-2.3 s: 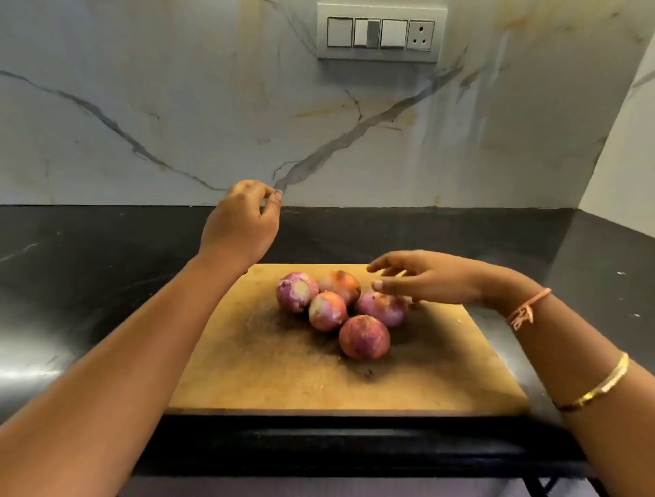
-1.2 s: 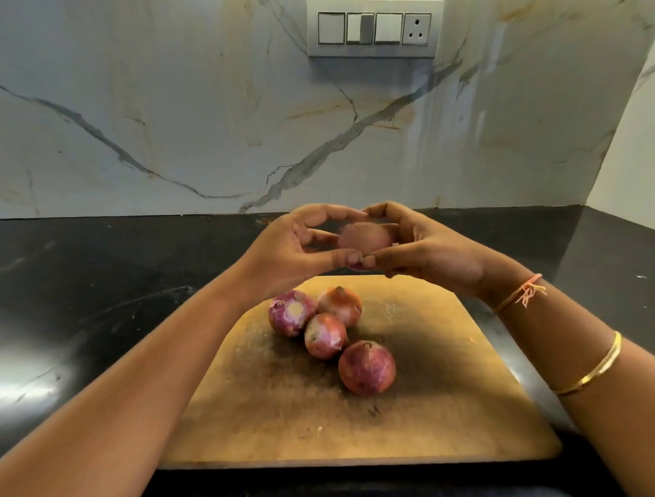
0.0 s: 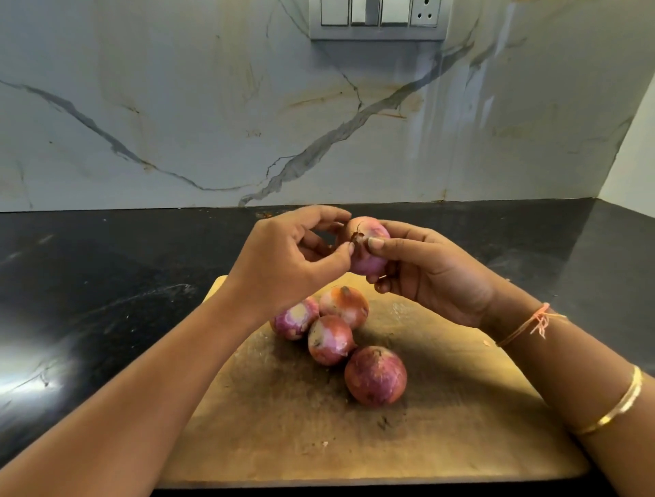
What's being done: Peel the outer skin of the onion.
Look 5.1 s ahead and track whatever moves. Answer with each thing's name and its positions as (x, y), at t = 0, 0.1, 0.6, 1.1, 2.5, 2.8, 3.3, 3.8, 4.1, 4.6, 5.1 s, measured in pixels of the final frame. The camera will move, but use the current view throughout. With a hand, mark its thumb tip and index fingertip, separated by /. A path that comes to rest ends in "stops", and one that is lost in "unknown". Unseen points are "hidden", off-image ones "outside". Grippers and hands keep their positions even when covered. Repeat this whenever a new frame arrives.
red onion: (366, 245) (367, 247) (364, 259) (378, 245) (374, 254) (373, 254) (374, 253) (379, 252) (384, 247) (386, 241) (382, 248)
left hand: (353, 245)/(355, 210) (351, 243)/(358, 220) (335, 236)/(348, 229) (339, 242)/(351, 235) (376, 257)/(371, 228) (365, 248)/(372, 234) (364, 241)/(375, 224) (368, 230)/(376, 222) (372, 222)/(376, 220) (356, 217)/(359, 214) (370, 232)/(375, 228)
right hand: (372, 245)/(344, 233) (371, 246)/(344, 240) (364, 256)/(349, 240) (387, 230)/(355, 228) (378, 269)/(358, 237) (375, 269)/(358, 234) (378, 260)/(355, 233) (380, 259)/(359, 233) (375, 255)/(364, 228) (398, 253)/(374, 223) (380, 261)/(368, 233)

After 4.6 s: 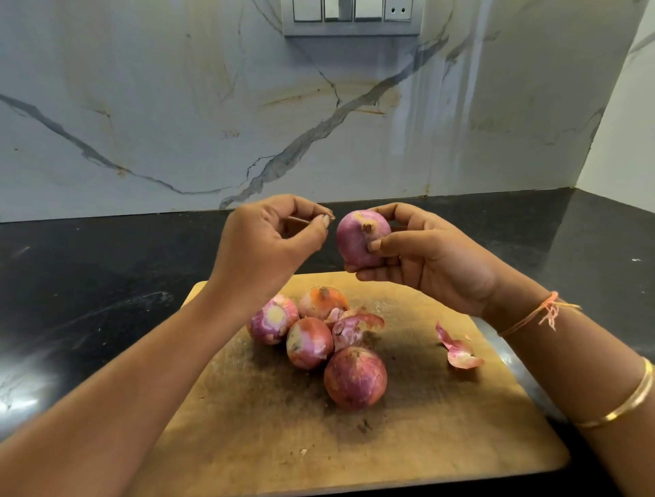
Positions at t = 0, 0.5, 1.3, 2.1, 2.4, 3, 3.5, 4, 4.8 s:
red onion: (362, 239) (359, 246) (361, 240) (354, 241) (352, 245) (363, 240) (355, 250) (368, 243) (360, 242)
left hand: (330, 215)/(333, 212) (344, 230)/(350, 225) (318, 210)/(321, 213) (342, 244)/(345, 215) (341, 247)/(350, 216) (347, 231)/(346, 214) (325, 226)/(328, 226) (344, 237)/(355, 222) (335, 232)/(342, 228)
right hand: (373, 251)/(350, 221) (356, 259)/(345, 231) (374, 252)/(348, 225) (356, 262)/(337, 224) (350, 270)/(335, 230) (369, 247)/(349, 230) (362, 253)/(339, 240) (379, 249)/(341, 229) (364, 254)/(335, 224)

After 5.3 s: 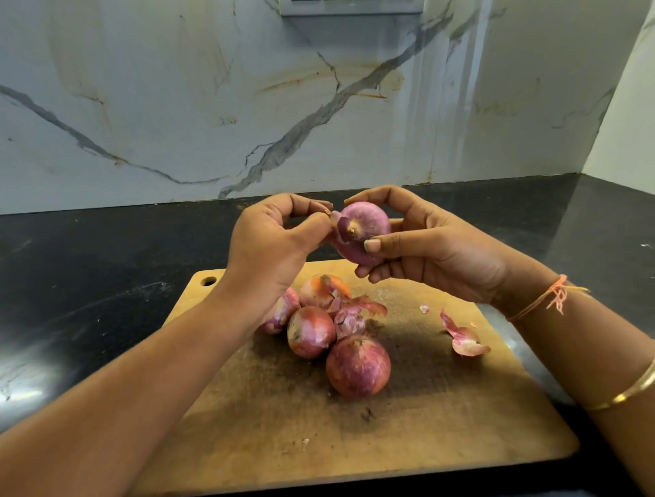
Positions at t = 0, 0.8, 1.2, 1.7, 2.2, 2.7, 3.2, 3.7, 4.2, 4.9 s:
red onion: (362, 233) (372, 230) (366, 233) (366, 244) (369, 247) (372, 236) (366, 238) (363, 231) (363, 237) (358, 233)
left hand: (334, 214)/(333, 213) (327, 225)/(344, 218) (354, 232)/(364, 192) (356, 239)/(357, 217) (354, 243)/(357, 227) (351, 234)/(366, 196) (338, 220)/(346, 216) (349, 233)/(350, 210) (341, 227)/(346, 218) (325, 213)/(334, 210)
right hand: (371, 253)/(347, 212) (381, 231)/(357, 217) (374, 236)/(347, 223) (373, 243)/(341, 237) (375, 244)/(342, 242) (375, 233)/(345, 235) (368, 237)/(341, 232) (368, 234)/(347, 221) (356, 242)/(350, 226) (363, 239)/(347, 222)

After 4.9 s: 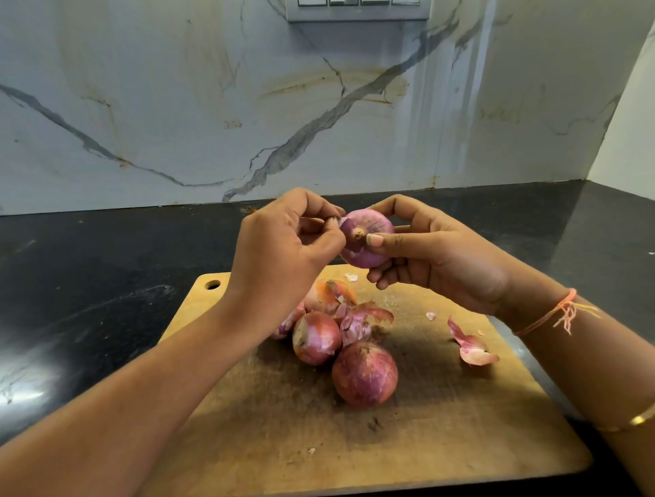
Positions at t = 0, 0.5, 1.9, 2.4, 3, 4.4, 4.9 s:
red onion: (365, 239) (366, 233) (368, 233) (366, 238) (363, 241) (364, 233) (367, 224)
left hand: (332, 218)/(342, 216) (334, 217)/(335, 216) (360, 226)/(359, 210) (344, 228)/(354, 221) (335, 225)/(349, 217) (334, 225)/(352, 221) (346, 236)/(355, 220)
right hand: (371, 245)/(353, 228) (376, 247)/(356, 221) (378, 242)/(350, 223) (373, 247)/(347, 226) (365, 252)/(348, 231) (378, 242)/(347, 210) (356, 234)/(354, 200)

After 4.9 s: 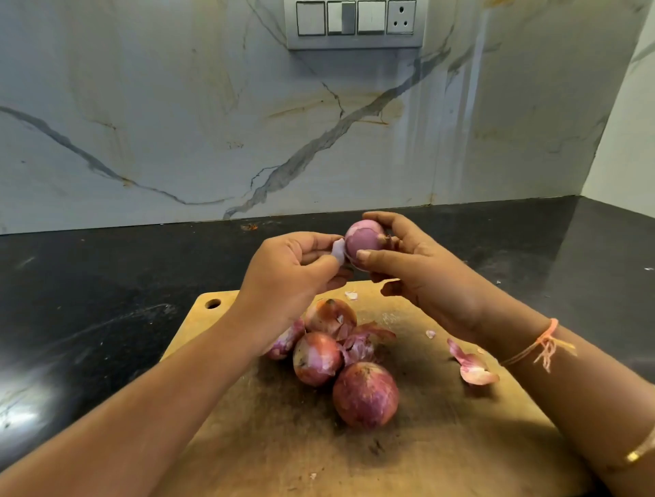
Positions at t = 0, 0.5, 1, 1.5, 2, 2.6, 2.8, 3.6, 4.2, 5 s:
red onion: (365, 244) (365, 246) (362, 246) (365, 259) (362, 261) (368, 247) (368, 249) (374, 242) (367, 263) (366, 272)
left hand: (345, 256)/(354, 241) (346, 257)/(356, 243) (334, 260)/(350, 248) (357, 261)/(359, 225) (345, 266)/(359, 232) (327, 249)/(350, 245) (354, 252)/(362, 250) (334, 256)/(348, 252) (358, 260)/(357, 251) (345, 263)/(351, 256)
right hand: (355, 254)/(353, 220) (345, 267)/(347, 225) (348, 267)/(354, 219) (347, 288)/(348, 236) (343, 290)/(345, 236) (369, 271)/(357, 227) (360, 278)/(358, 230) (382, 252)/(357, 234) (363, 291)/(347, 245) (359, 306)/(342, 257)

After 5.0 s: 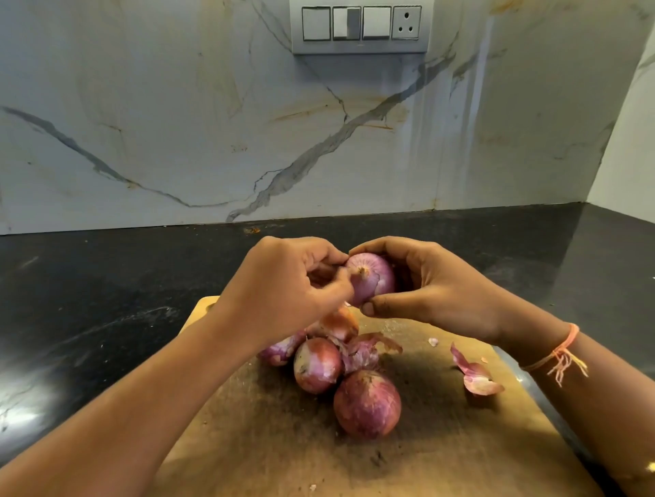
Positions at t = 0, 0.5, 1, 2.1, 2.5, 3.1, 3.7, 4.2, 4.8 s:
red onion: (368, 278) (370, 278) (369, 276) (364, 275) (362, 268) (373, 263) (364, 261) (381, 250) (382, 253)
left hand: (348, 269)/(354, 262) (350, 275)/(360, 259) (349, 266)/(355, 269) (341, 253)/(347, 250) (323, 240)/(331, 238) (353, 257)/(369, 251) (332, 239)/(346, 245) (357, 257)/(363, 252) (360, 286)/(359, 275)
right hand: (362, 313)/(345, 262) (367, 311)/(347, 257) (362, 310)/(345, 257) (357, 310)/(341, 256) (357, 304)/(346, 242) (361, 300)/(359, 244) (364, 299)/(352, 237) (366, 264)/(361, 239) (373, 275)/(365, 237)

